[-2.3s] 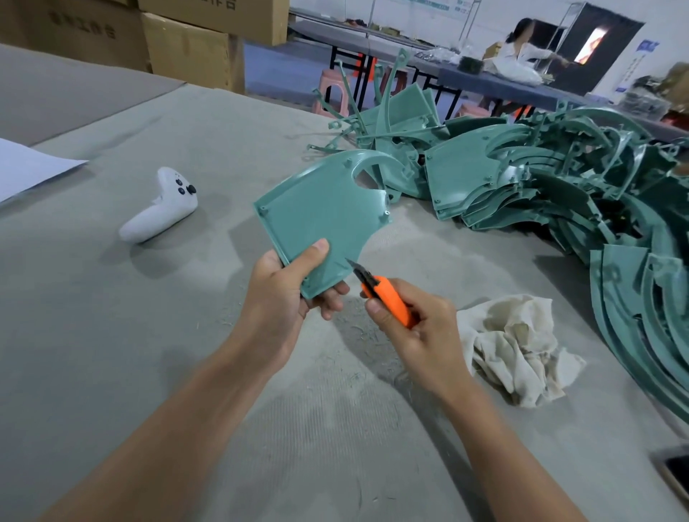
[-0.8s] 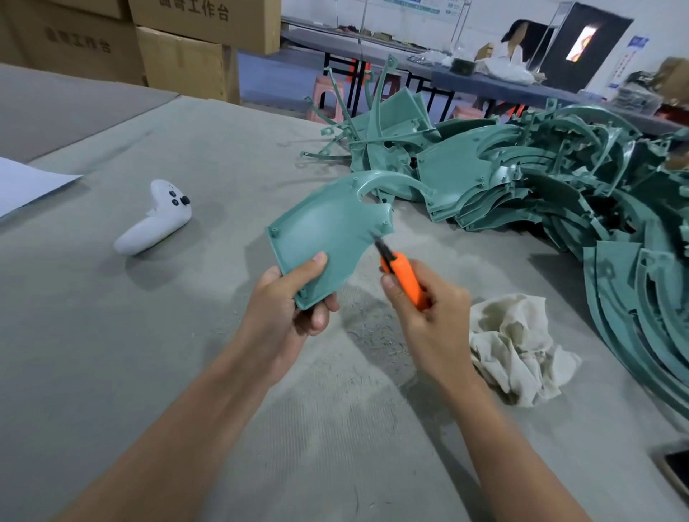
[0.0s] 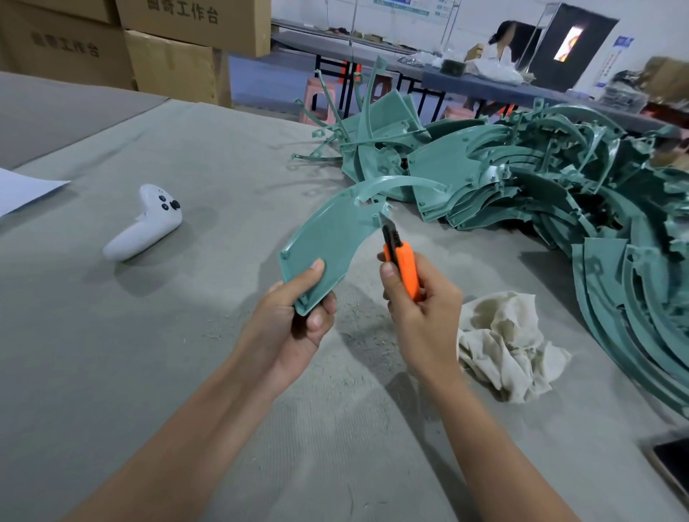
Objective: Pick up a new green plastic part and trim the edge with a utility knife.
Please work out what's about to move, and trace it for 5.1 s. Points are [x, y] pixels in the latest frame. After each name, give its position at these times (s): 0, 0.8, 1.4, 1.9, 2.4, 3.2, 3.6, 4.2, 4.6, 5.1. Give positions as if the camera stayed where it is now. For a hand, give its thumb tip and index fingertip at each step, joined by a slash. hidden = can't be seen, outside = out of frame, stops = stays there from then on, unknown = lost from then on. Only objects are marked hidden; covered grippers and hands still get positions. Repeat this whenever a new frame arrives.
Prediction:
green plastic part: [334, 237] [331, 231] [328, 232] [326, 235] [322, 231] [314, 226] [336, 234] [384, 246] [354, 243] [365, 249]
orange and black utility knife: [406, 269] [412, 265] [396, 286] [408, 275] [388, 291] [376, 305] [441, 290] [459, 284] [426, 288] [419, 291]
left hand: [328, 265]/[339, 266] [325, 263]/[332, 267] [323, 262]/[330, 266] [324, 263]/[329, 273] [317, 260]/[324, 271] [314, 254]/[316, 270] [320, 264]/[325, 279] [345, 292]/[345, 257] [323, 271]/[323, 270] [340, 277]/[339, 266]
right hand: [385, 261]/[381, 269] [396, 257]/[392, 268] [383, 277]/[393, 249] [384, 268]/[383, 261] [366, 283]/[365, 269] [349, 299]/[347, 285] [426, 251]/[405, 260] [434, 239]/[432, 267] [407, 252]/[397, 271] [395, 259]/[402, 285]

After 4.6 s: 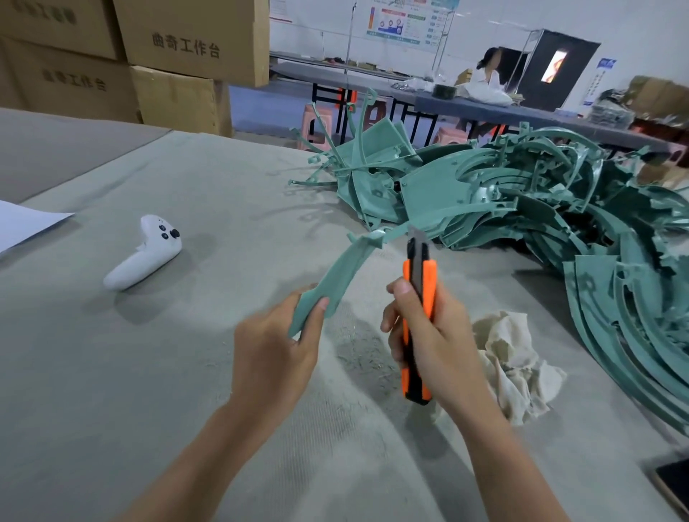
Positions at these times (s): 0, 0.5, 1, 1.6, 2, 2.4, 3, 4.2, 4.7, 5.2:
left hand: [317, 297]/[317, 296] [333, 303]/[333, 291] [325, 300]/[326, 289] [331, 302]/[334, 292] [327, 301]/[329, 291] [329, 301]/[333, 290] [325, 299]/[328, 291] stops
right hand: [397, 278]/[390, 295] [387, 284]/[394, 309] [375, 290]/[386, 311] [390, 285]/[402, 312] [379, 290]/[387, 310] [382, 288]/[390, 309] [396, 286]/[400, 304] [391, 290]/[398, 314] [387, 290]/[396, 316] [384, 298]/[396, 322]

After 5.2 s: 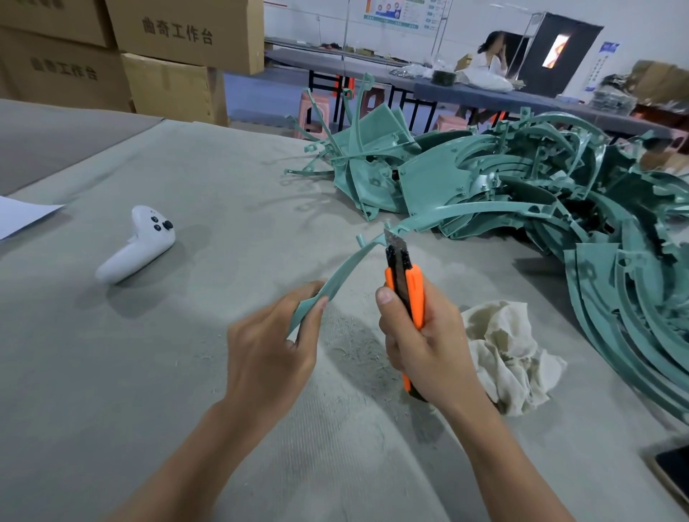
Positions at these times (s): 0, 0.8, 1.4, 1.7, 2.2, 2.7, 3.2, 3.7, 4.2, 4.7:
green plastic part: [344, 271] [336, 233] [334, 229] [329, 215] [334, 274] [324, 295] [334, 277] [274, 274] [295, 263] [291, 261]
orange and black utility knife: [407, 305] [419, 310] [391, 314] [418, 312] [414, 307] [470, 301] [457, 306] [464, 310] [398, 301] [385, 298]
left hand: [317, 292]/[321, 284] [276, 284]/[294, 250] [273, 280]/[291, 251] [278, 278]/[276, 251] [305, 280]/[306, 267] [287, 277]/[287, 265] [313, 298]/[320, 296] [294, 277]/[298, 276] [321, 283]/[320, 271] [324, 284]/[325, 272]
right hand: [380, 288]/[392, 313] [394, 289]/[404, 313] [363, 293]/[378, 318] [395, 278]/[404, 306] [393, 295]/[400, 289] [445, 260]/[459, 289] [411, 274]/[419, 304] [479, 255]/[441, 271] [377, 302]/[368, 294] [373, 302]/[364, 306]

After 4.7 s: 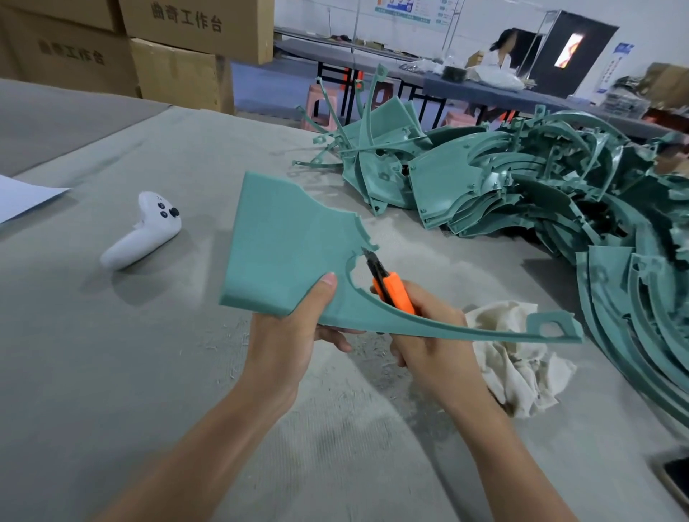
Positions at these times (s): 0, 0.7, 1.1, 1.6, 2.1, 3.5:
green plastic part: [301, 253] [302, 263] [311, 267] [308, 269] [315, 268] [309, 261]
orange and black utility knife: [396, 295] [381, 294] [397, 284] [379, 287] [392, 289] [397, 293]
left hand: [334, 278]/[336, 266] [337, 277]/[347, 271] [340, 281]/[349, 277] [339, 282]/[350, 280] [343, 285]/[354, 282] [337, 280]/[343, 276]
right hand: [384, 298]/[374, 302] [368, 302]/[366, 316] [382, 293]/[392, 316] [367, 298]/[359, 294] [382, 288]/[376, 307] [378, 292]/[372, 292]

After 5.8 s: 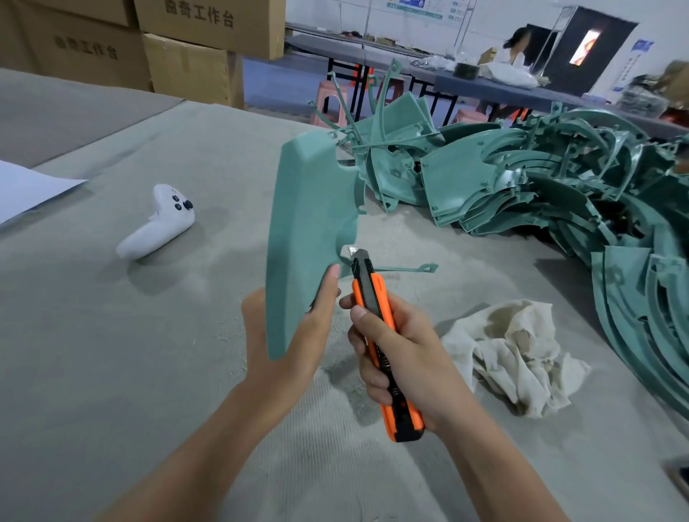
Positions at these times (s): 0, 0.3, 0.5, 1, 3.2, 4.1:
green plastic part: hidden [328, 230] [338, 231] [339, 232] [276, 220] [280, 224]
orange and black utility knife: [381, 339] [391, 316] [386, 311] [382, 350] [436, 306] [404, 310]
right hand: [351, 309]/[338, 308] [365, 296]/[363, 316] [372, 293]/[367, 326] [365, 289]/[338, 317] [424, 281]/[417, 308] [392, 288]/[384, 316]

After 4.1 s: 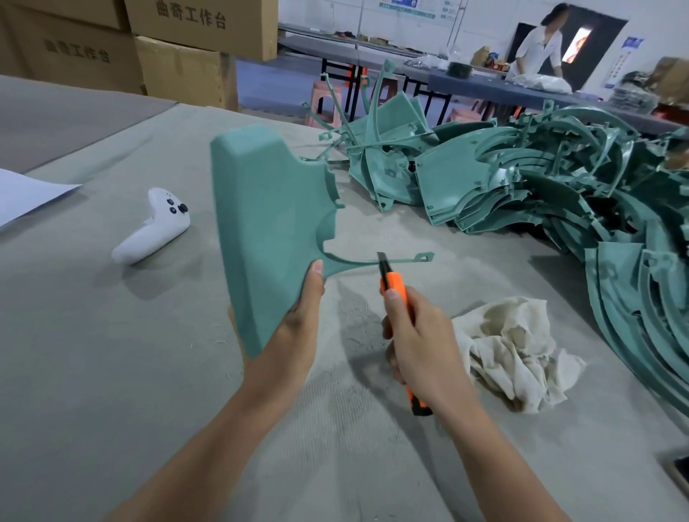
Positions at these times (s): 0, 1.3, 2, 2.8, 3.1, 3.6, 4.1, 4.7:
green plastic part: [274, 226] [292, 231] [288, 224] [292, 216] [258, 206] [268, 210] [290, 217] [306, 222]
orange and black utility knife: [399, 310] [375, 340] [406, 333] [397, 317] [411, 311] [393, 314] [391, 328] [383, 336]
left hand: [316, 263]/[323, 266] [329, 272]/[340, 290] [329, 261]/[342, 277] [323, 262]/[330, 253] [309, 252]/[313, 238] [312, 255]/[315, 252] [323, 261]/[333, 258] [337, 268]/[346, 262]
right hand: [387, 288]/[380, 316] [361, 292]/[343, 317] [391, 287]/[376, 312] [385, 289]/[380, 319] [400, 285]/[394, 319] [381, 284]/[372, 312] [382, 285]/[369, 310] [373, 287]/[356, 314]

